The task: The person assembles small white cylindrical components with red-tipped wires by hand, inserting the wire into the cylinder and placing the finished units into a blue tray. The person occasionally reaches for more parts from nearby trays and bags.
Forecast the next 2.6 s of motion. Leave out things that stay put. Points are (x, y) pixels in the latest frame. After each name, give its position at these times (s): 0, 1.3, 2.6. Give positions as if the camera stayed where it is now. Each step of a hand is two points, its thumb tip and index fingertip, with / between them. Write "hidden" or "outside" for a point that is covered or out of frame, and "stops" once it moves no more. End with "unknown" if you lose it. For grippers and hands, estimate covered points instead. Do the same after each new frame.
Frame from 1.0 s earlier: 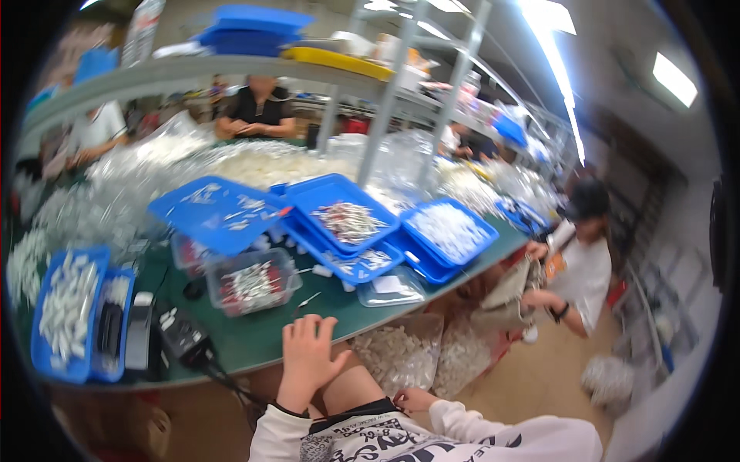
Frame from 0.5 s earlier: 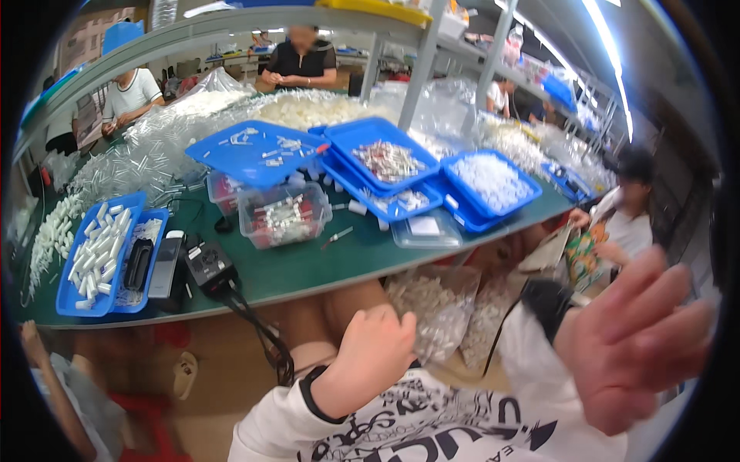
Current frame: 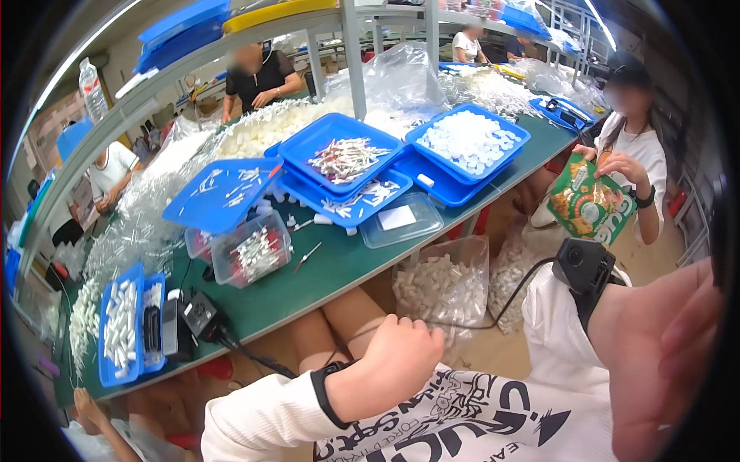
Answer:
left hand: (422, 371)/(418, 347) (398, 370)/(412, 341) (291, 359)/(299, 335)
right hand: (627, 445)/(679, 384) (440, 184)/(458, 134) (542, 185)/(587, 160)

